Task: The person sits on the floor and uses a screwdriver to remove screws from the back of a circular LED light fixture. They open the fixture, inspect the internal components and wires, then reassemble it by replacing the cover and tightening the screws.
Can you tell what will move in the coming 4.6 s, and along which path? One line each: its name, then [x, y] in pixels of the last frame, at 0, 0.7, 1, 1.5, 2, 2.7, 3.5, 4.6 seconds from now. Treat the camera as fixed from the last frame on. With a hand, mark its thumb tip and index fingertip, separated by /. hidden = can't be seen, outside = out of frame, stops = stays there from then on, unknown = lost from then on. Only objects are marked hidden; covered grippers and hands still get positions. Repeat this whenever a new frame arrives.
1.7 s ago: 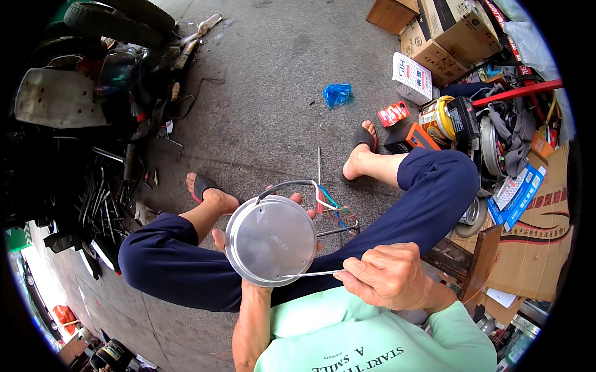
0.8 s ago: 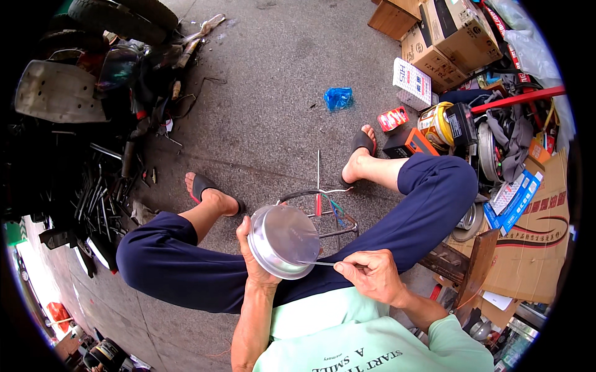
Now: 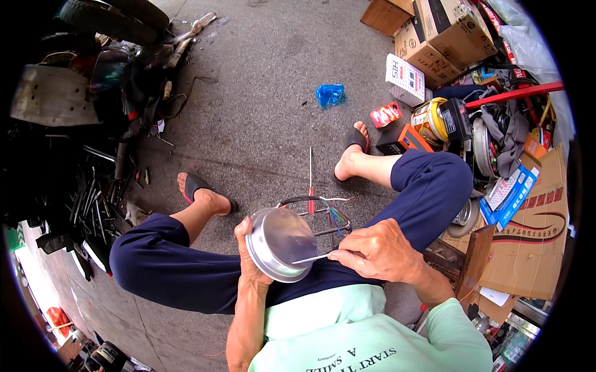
round silver LED light fixture with wires: [281, 245] [274, 235] [273, 236] [279, 239] [322, 264] [336, 239] [334, 241] [306, 260]
thin metal rod: [317, 259] [366, 203] [370, 196] hidden hidden [343, 179] [354, 178] hidden
left hand: [242, 217]/[284, 210] [226, 218]/[273, 197] [227, 218]/[276, 198] [228, 219]/[287, 198] [323, 281]/[320, 227] [296, 247]/[293, 234] [292, 246]/[290, 235] [280, 240]/[291, 217]
right hand: [337, 257]/[351, 253] [337, 217]/[332, 214] [341, 209]/[336, 205] [340, 188]/[334, 185] [346, 239]/[336, 240] [359, 198]/[320, 199] [343, 198]/[326, 199] [303, 246]/[296, 241]

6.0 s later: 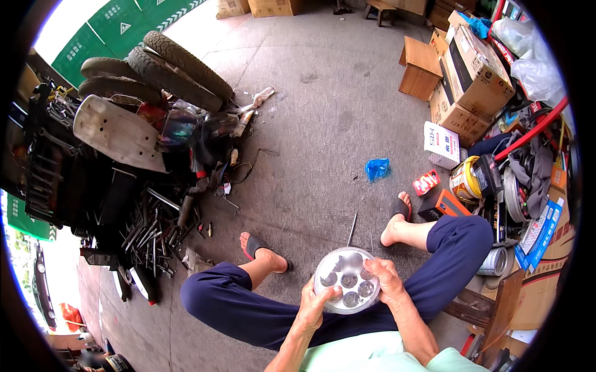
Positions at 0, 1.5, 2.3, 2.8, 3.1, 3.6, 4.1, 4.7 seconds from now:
round silver LED light fixture with wires: [347, 280] [318, 239] [319, 248] [320, 238] [315, 230] [323, 232] [319, 239] [315, 235]
thin metal rod: [372, 246] hidden [350, 207] [353, 211] [354, 214] [366, 208] [360, 211] [361, 206]
left hand: [338, 291]/[335, 272] [283, 234]/[273, 220] [305, 241]/[308, 232] [332, 281]/[308, 215] [317, 247]/[284, 202] [304, 233]/[299, 218] [314, 247]/[305, 225] [314, 255]/[302, 222]
right hand: [368, 263]/[359, 266] [340, 229]/[332, 227] [350, 234]/[337, 237] [330, 237]/[338, 240] [336, 230]/[338, 230] [355, 228]/[346, 223] [349, 234]/[343, 231] [356, 223]/[343, 233]

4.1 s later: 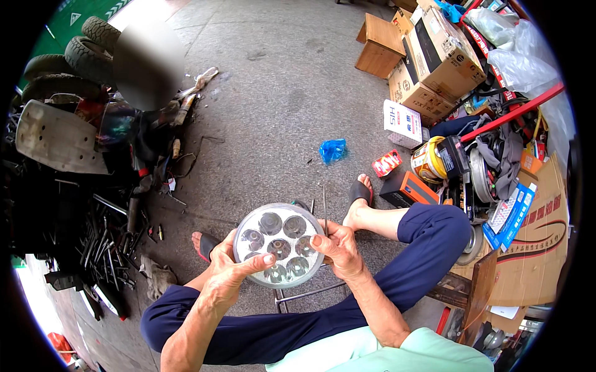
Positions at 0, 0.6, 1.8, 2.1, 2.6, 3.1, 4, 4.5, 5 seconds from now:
round silver LED light fixture with wires: [278, 246] [273, 240] [281, 266] [277, 265] [102, 205] [110, 236] [112, 238] [114, 238] [118, 224]
thin metal rod: [325, 212] [322, 203] [307, 222] [301, 220] [313, 224] [304, 223] [289, 221] stops
left hand: [275, 260]/[260, 229] [275, 265]/[256, 229] [280, 271]/[267, 242] [276, 269]/[268, 243] [69, 225]/[73, 210] [81, 246]/[88, 236] [86, 247]/[93, 236] [86, 247]/[95, 238] [90, 230]/[99, 224]
right hand: [314, 237]/[305, 233] [319, 221]/[305, 231] [304, 259]/[298, 257] [302, 252]/[293, 254] [305, 236]/[305, 239] [286, 222]/[287, 219] [246, 230]/[248, 228] [243, 229]/[245, 225] [248, 225]/[250, 222]

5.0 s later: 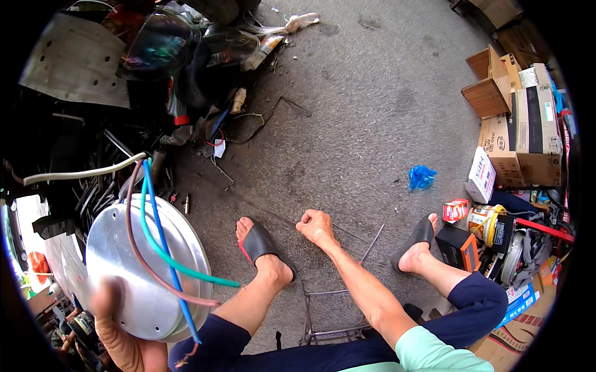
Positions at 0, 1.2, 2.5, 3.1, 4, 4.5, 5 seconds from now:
round silver LED light fixture with wires: [147, 268] [200, 270] [175, 264] [160, 237] [171, 265] [147, 203] [150, 203]
left hand: [97, 289]/[110, 265] [137, 286]/[151, 242] [118, 282]/[131, 239] [102, 251]/[117, 216] [127, 276]/[129, 233] [90, 221]/[101, 194] [99, 210]/[114, 183]
right hand: [302, 225]/[305, 221] [394, 337]/[383, 336] [371, 370]/[341, 365] outside [405, 261]/[406, 252] [384, 242]/[387, 236] [347, 344]/[342, 338]

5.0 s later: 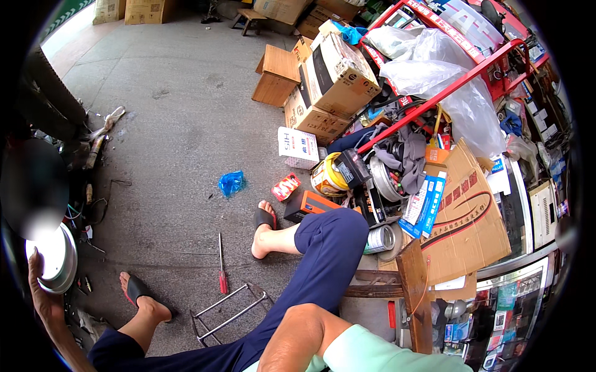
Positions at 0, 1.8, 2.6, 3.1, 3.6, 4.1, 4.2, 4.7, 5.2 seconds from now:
round silver LED light fixture with wires: [52, 257] [50, 262] [88, 266] [137, 296] [146, 291] [111, 288] [100, 286] [92, 283] [91, 284]
left hand: [29, 258]/[34, 247] [30, 257]/[34, 261] [79, 278]/[77, 261] [131, 297]/[126, 283] [139, 292]/[132, 278] [105, 289]/[100, 277] [88, 288]/[86, 278] [73, 287]/[77, 284] [73, 288]/[77, 283]
right hand: [169, 305]/[174, 307] [226, 219]/[233, 228] [206, 247]/[211, 256] [223, 257]/[228, 263] [219, 258]/[225, 262] [200, 252]/[199, 259] [196, 254]/[191, 260] [225, 242]/[219, 247] [219, 259]/[224, 260]

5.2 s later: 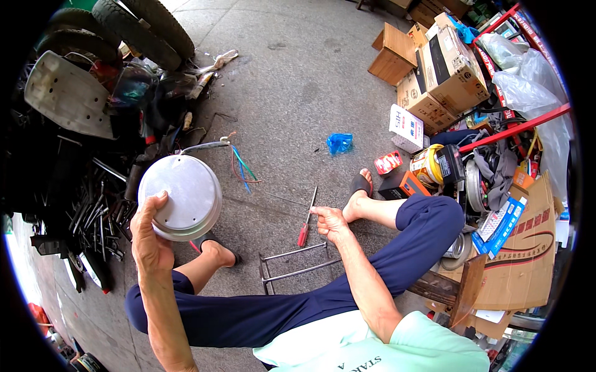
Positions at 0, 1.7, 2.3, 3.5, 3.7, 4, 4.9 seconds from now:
round silver LED light fixture with wires: [180, 197] [195, 196] [202, 191] [200, 192] [193, 196] [234, 221] [187, 200]
red-handled screwdriver: [307, 219] [307, 219] [313, 222] [308, 194] [312, 208] [294, 246] [234, 198]
left hand: [156, 196]/[160, 194] [168, 194]/[168, 198] [192, 190]/[189, 188] [170, 199]/[188, 189] [158, 196]/[178, 184] [192, 211]/[224, 198] [152, 197]/[173, 187]
right hand: [312, 210]/[316, 213] [287, 213]/[290, 213] [311, 232]/[318, 234] [307, 187]/[306, 201] [309, 199]/[314, 216] [270, 210]/[274, 233] [292, 208]/[263, 216]

